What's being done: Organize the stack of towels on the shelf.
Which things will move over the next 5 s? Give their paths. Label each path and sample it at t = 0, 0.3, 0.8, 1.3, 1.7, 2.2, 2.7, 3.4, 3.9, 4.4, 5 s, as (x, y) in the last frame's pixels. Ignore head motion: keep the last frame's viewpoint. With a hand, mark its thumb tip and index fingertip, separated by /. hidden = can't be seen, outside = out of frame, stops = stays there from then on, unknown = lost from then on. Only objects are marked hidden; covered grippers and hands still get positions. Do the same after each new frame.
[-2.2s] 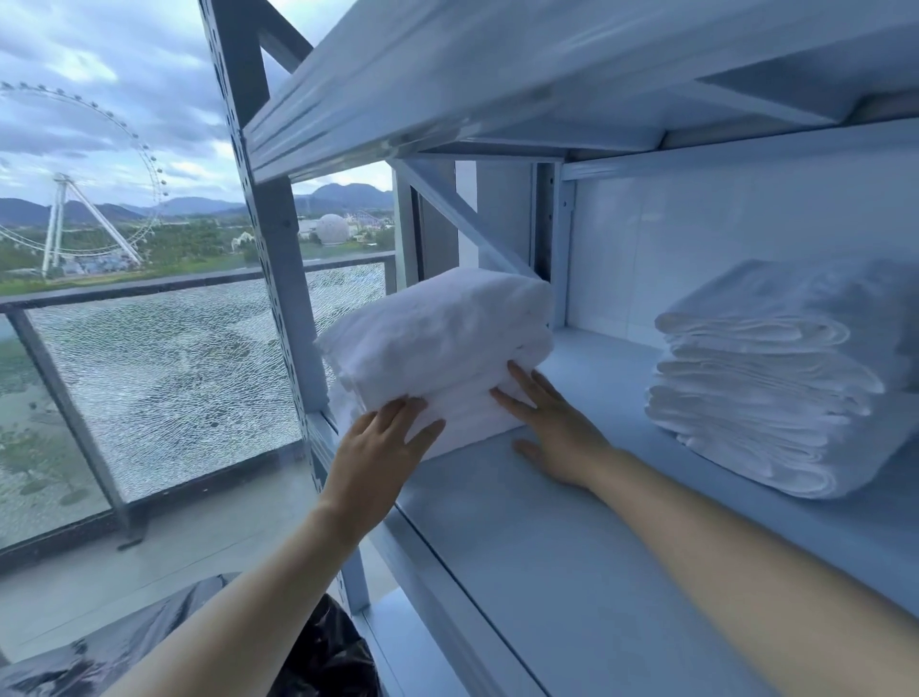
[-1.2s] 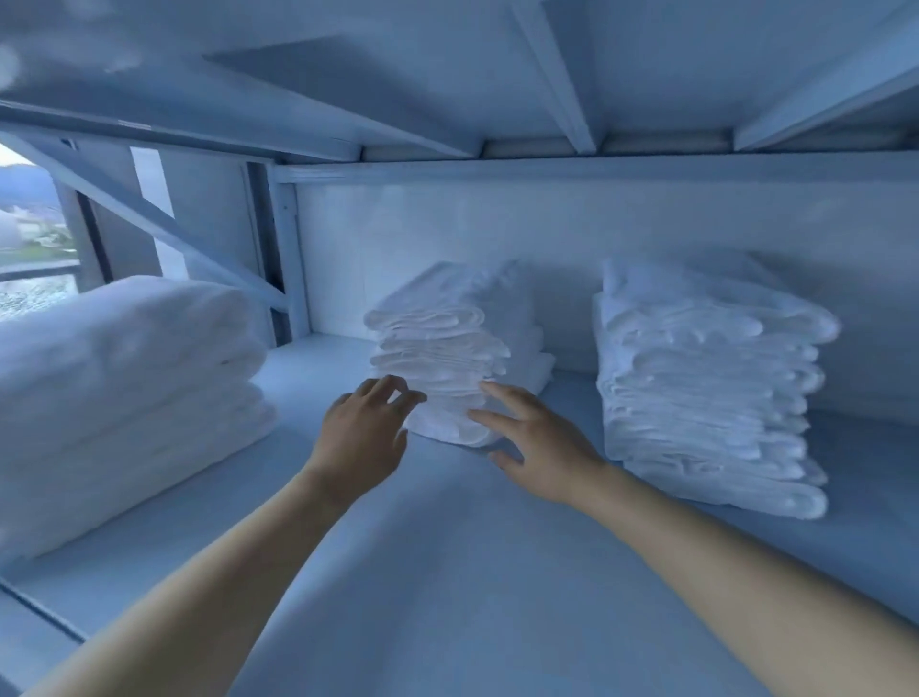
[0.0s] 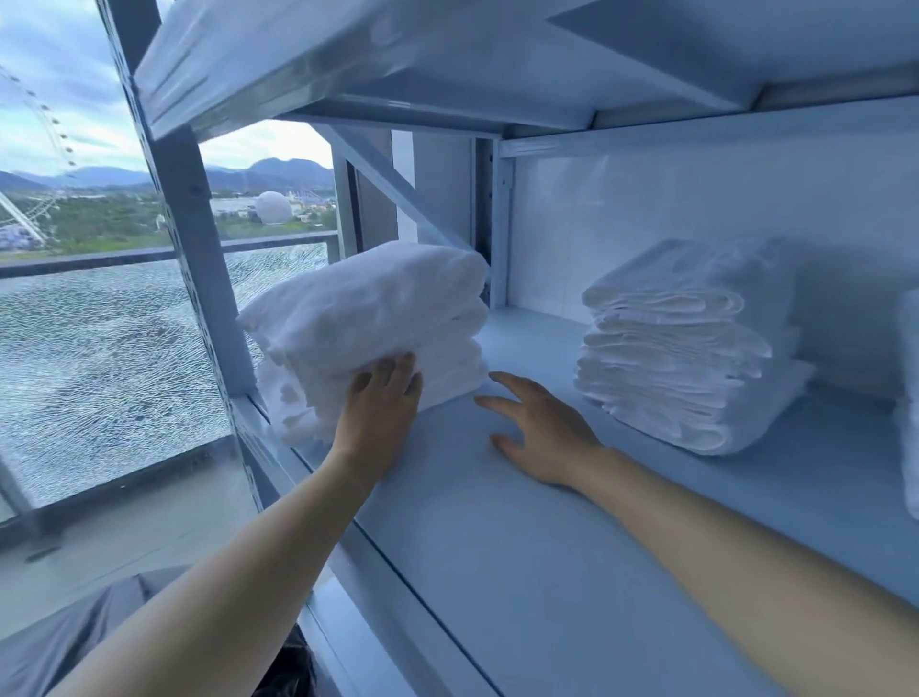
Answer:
stack of folded white towels: (689, 345) (689, 345) (689, 345) (689, 345) (695, 334) (698, 349) (711, 350) (681, 381) (645, 392) (647, 386) (562, 377)
left hand: (394, 401)/(408, 373) (401, 404)/(421, 370) (589, 393)/(605, 367) (644, 439)/(687, 401) (625, 408)/(678, 401) (635, 406)/(655, 372) (663, 436)/(692, 391) (587, 453)/(611, 423) (620, 484)/(646, 419) (603, 536)/(651, 450) (503, 501)/(548, 453)
right hand: (491, 431)/(474, 390) (506, 415)/(491, 375) (674, 425)/(654, 383) (763, 450)/(739, 396) (764, 463)/(739, 402) (762, 469)/(764, 389) (763, 484)/(767, 410) (711, 483)/(734, 385) (690, 497)/(707, 394) (712, 487)/(713, 396) (614, 468)/(616, 381)

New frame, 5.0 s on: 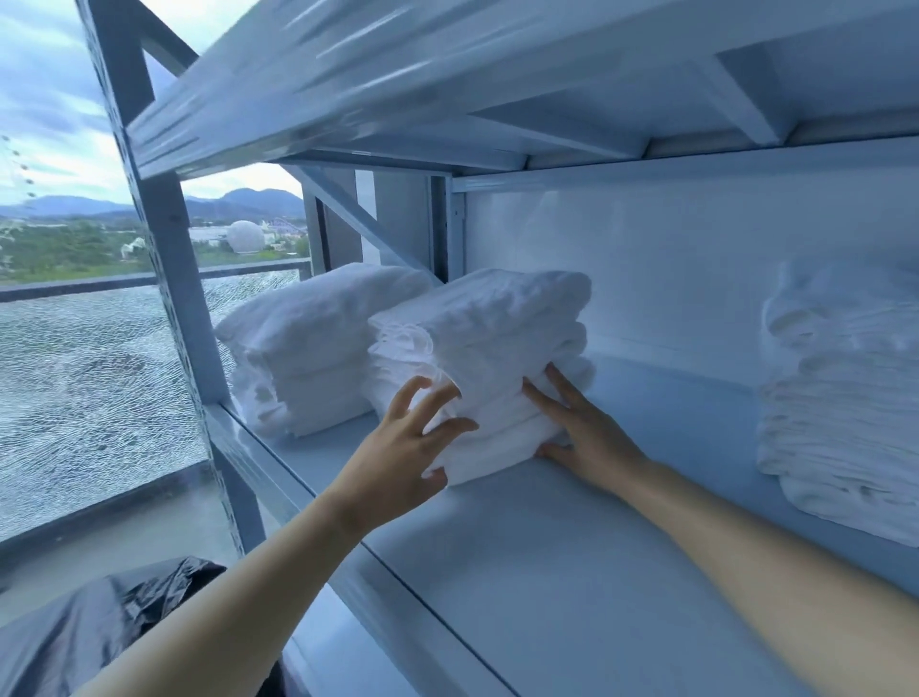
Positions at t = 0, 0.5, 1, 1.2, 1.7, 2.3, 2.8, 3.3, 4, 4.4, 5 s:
stack of folded white towels: (481, 366) (464, 369) (457, 379) (449, 384) (449, 384) (449, 388) (445, 389) (435, 393) (432, 376) (429, 373) (443, 372)
left hand: (436, 469)/(471, 428) (425, 491)/(457, 415) (436, 504)/(463, 431) (411, 517)/(439, 458) (461, 451)/(444, 365) (424, 483)/(458, 395) (414, 490)/(453, 426) (449, 470)/(435, 385) (470, 482)/(442, 403) (462, 476)/(447, 406) (454, 487)/(452, 408)
right hand: (534, 445)/(532, 373) (515, 444)/(515, 373) (525, 450)/(519, 385) (513, 463)/(510, 387) (518, 465)/(519, 380) (515, 466)/(523, 380) (516, 471)/(518, 388) (507, 477)/(512, 396) (505, 464)/(497, 401) (514, 456)/(505, 403) (520, 459)/(504, 411)

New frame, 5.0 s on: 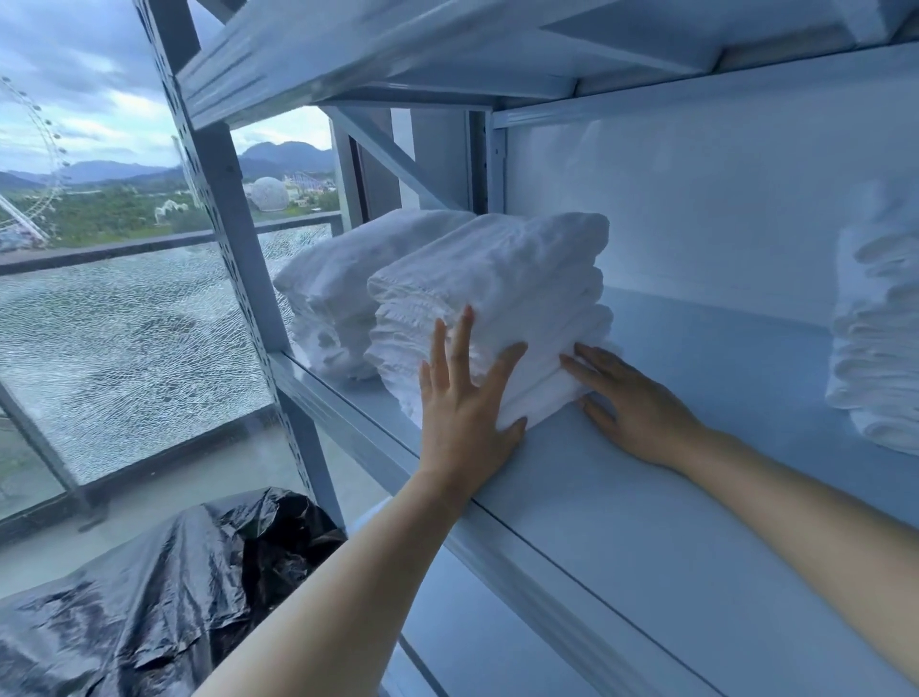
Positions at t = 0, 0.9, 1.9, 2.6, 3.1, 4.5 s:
tall stack of folded white towels: (879, 316) (879, 316) (879, 316) outside outside outside
left hand: (518, 422)/(517, 347) (582, 415)/(615, 357) outside outside outside outside
right hand: (581, 396)/(564, 351) (670, 419)/(663, 363) outside outside outside outside

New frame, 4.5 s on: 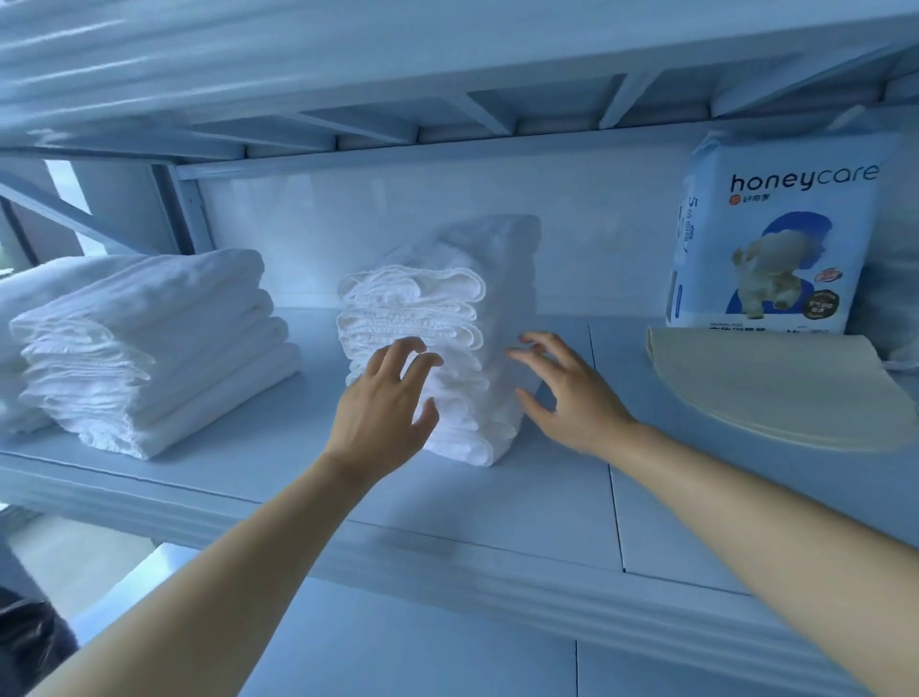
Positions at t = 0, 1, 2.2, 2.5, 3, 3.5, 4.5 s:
tall stack of folded white towels: (442, 338) (453, 336) (334, 350) (324, 350) (325, 348) (326, 344) (316, 341)
left hand: (428, 404)/(434, 367) (433, 423)/(459, 386) (310, 466)/(335, 400) (304, 464)/(323, 398) (303, 461)/(336, 397) (321, 445)/(341, 379) (330, 446)/(325, 397)
right hand: (518, 389)/(507, 350) (497, 400)/(483, 326) (386, 417)/(363, 345) (376, 413)/(363, 341) (377, 410)/(357, 350) (378, 405)/(359, 355) (370, 412)/(347, 356)

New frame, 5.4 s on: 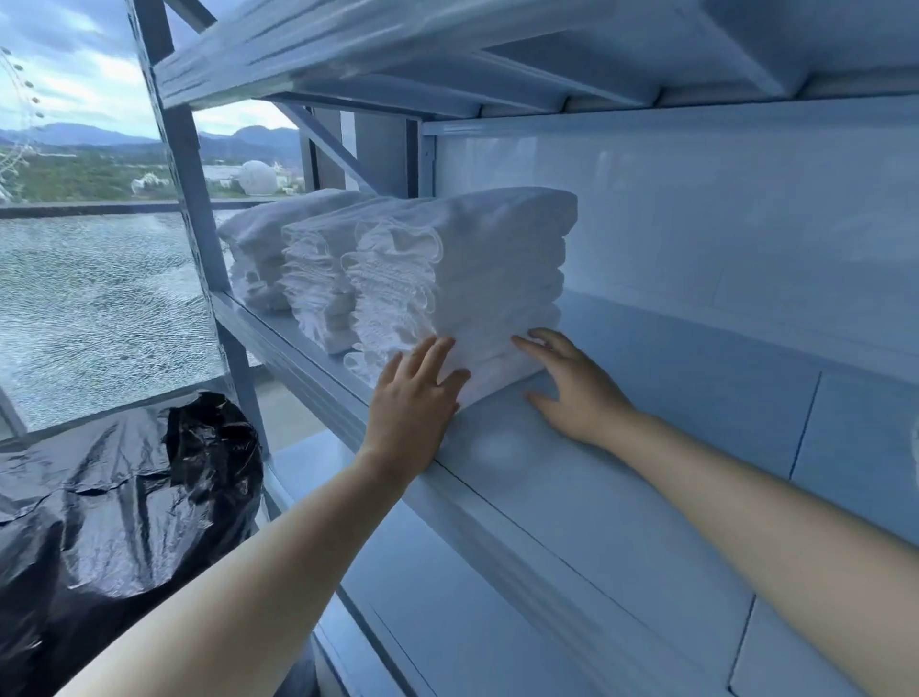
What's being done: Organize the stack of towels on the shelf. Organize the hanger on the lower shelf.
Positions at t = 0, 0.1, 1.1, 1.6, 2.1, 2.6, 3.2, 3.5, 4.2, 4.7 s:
left hand: (447, 409)/(457, 381) (455, 411)/(467, 390) outside unknown
right hand: (524, 387)/(515, 333) (532, 399)/(523, 345) outside unknown

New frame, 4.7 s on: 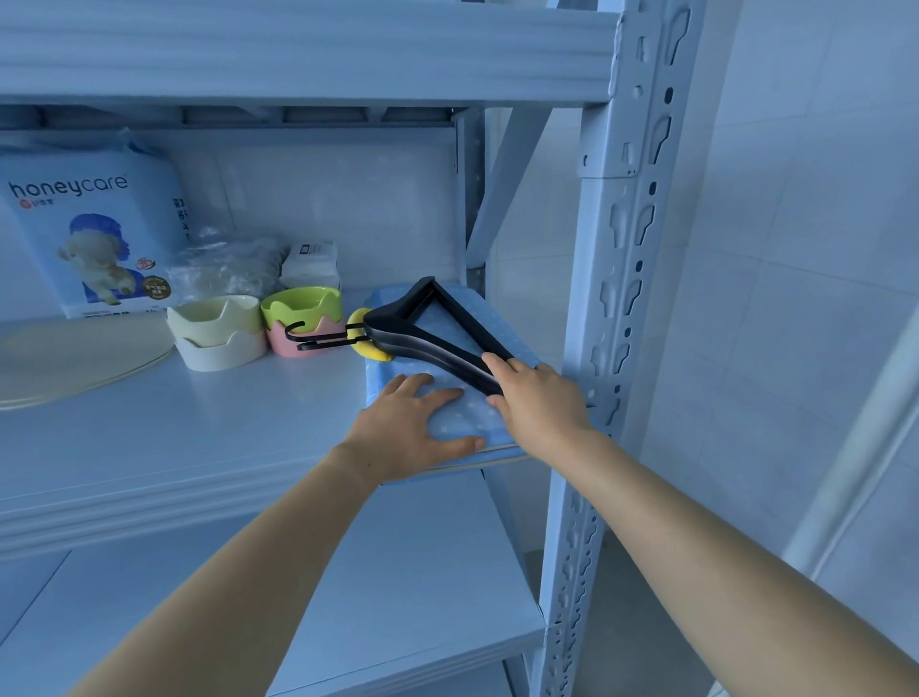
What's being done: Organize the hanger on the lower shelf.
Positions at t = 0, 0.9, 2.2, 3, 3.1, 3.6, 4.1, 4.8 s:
bunch of black hangers: (428, 333) (432, 309) (423, 291) (412, 292) (411, 291) (417, 299) (408, 293) (402, 298)
folded blue dotted mat: (448, 385) (443, 360) (423, 344) (409, 339) stops
left hand: (481, 442)/(461, 387) (463, 402)/(449, 360) (441, 376)/(426, 342) (415, 338)/(408, 332) (404, 324)/(399, 313) (424, 322)/(449, 301) (419, 306)/(424, 307) (400, 298)/(411, 288)
right hand: (490, 387)/(490, 355) (477, 355)/(479, 322) (455, 328)/(459, 302) (438, 318)/(442, 296) (436, 318)/(440, 291) (442, 328)/(452, 307) (440, 325)/(443, 308) (438, 316)/(440, 298)

